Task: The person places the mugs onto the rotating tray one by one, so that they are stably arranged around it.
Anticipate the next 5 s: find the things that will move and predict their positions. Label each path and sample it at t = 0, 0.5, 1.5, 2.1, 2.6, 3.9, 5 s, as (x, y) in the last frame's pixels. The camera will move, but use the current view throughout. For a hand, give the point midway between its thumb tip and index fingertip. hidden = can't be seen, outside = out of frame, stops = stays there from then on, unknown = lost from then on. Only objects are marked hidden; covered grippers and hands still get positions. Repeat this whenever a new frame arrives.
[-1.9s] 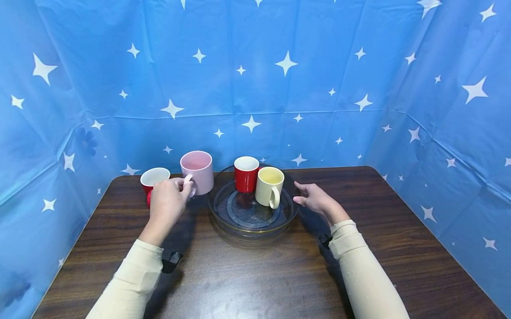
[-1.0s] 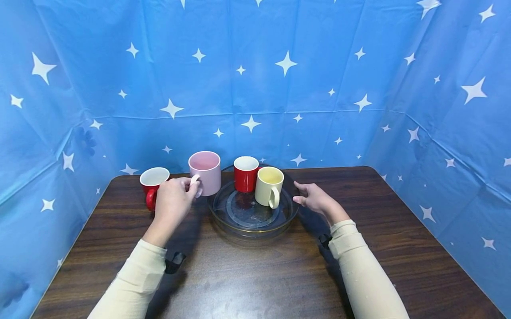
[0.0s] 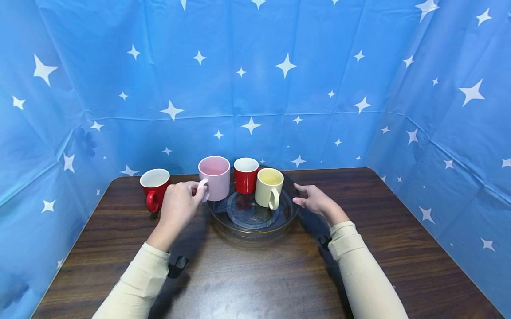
pink mug: (215, 178) (218, 180) (226, 183) (233, 188) (235, 190) (245, 195) (255, 203)
left hand: (204, 185) (206, 186) (212, 189) (216, 194) (218, 196) (226, 198) (234, 205)

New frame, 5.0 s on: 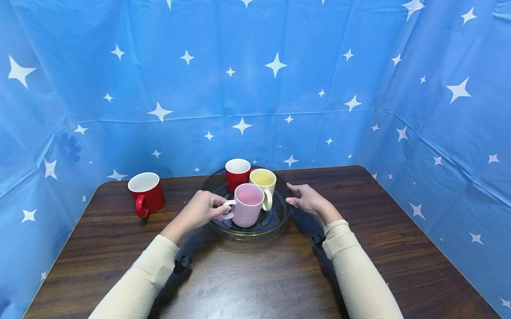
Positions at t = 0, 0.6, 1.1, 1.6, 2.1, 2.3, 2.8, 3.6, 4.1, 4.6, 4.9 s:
pink mug: (248, 205) (250, 206) (253, 207) (253, 207) (254, 207) (255, 206) (256, 207) (259, 204) stops
red mug with white inside: (237, 175) (237, 175) (237, 175) (237, 175) (237, 175) (231, 176) (231, 176) (228, 179) (224, 182) stops
yellow mug: (263, 185) (263, 185) (263, 185) (263, 185) (263, 185) (259, 179) (259, 179) (256, 177) (252, 177) stops
left hand: (227, 207) (229, 210) (231, 212) (230, 208) (197, 187) (200, 191) (203, 193) (203, 200) (204, 206) (205, 207) (202, 202)

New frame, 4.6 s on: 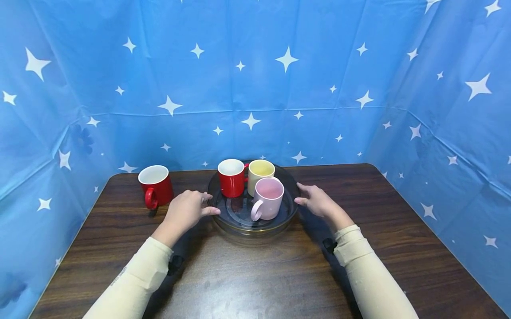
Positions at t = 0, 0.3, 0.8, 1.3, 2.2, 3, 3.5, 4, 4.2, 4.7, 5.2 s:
pink mug: (268, 198) (269, 198) (270, 196) (270, 195) (270, 194) (270, 192) (270, 191) stops
red mug with white inside: (232, 178) (231, 179) (227, 180) (226, 182) (224, 185) stops
yellow mug: (260, 174) (259, 175) (256, 175) (253, 175) (251, 176) (249, 177) (246, 177) (243, 175) (247, 172) stops
left hand: (213, 202) (210, 197) (206, 191) (209, 197) (210, 199) (211, 204) (212, 207) (211, 208) (198, 202) (153, 198) (159, 195)

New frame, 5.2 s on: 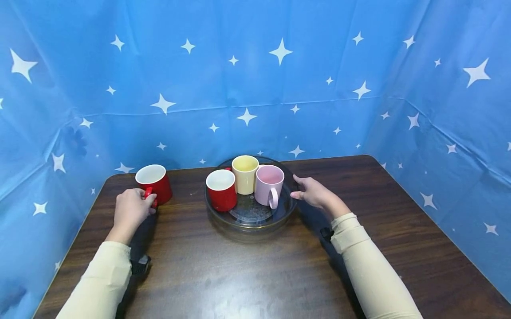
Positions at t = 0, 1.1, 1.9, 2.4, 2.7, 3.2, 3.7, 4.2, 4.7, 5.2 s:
red mug with white inside: (154, 184) (179, 166) (234, 186) (247, 194) (250, 200) (252, 201) (251, 203) (256, 202) (254, 202) (251, 203)
left hand: (157, 195) (168, 178) (214, 196) (225, 203) (228, 207) (230, 208) (230, 207) (234, 204) (233, 205) (227, 205)

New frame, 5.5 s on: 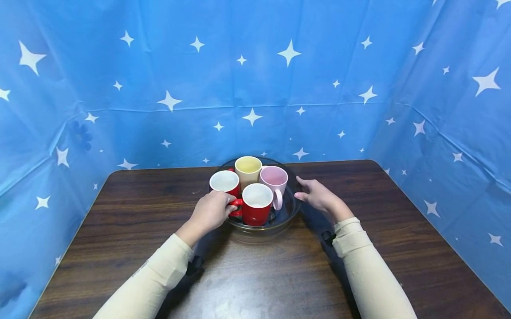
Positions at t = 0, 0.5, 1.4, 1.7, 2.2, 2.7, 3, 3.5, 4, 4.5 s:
red mug with white inside: (225, 185) (225, 185) (226, 190) (225, 191) (226, 191) (228, 192) (230, 193) stops
left hand: (232, 207) (236, 206) (225, 194) (220, 188) (219, 192) (222, 192) (224, 192) (227, 192) stops

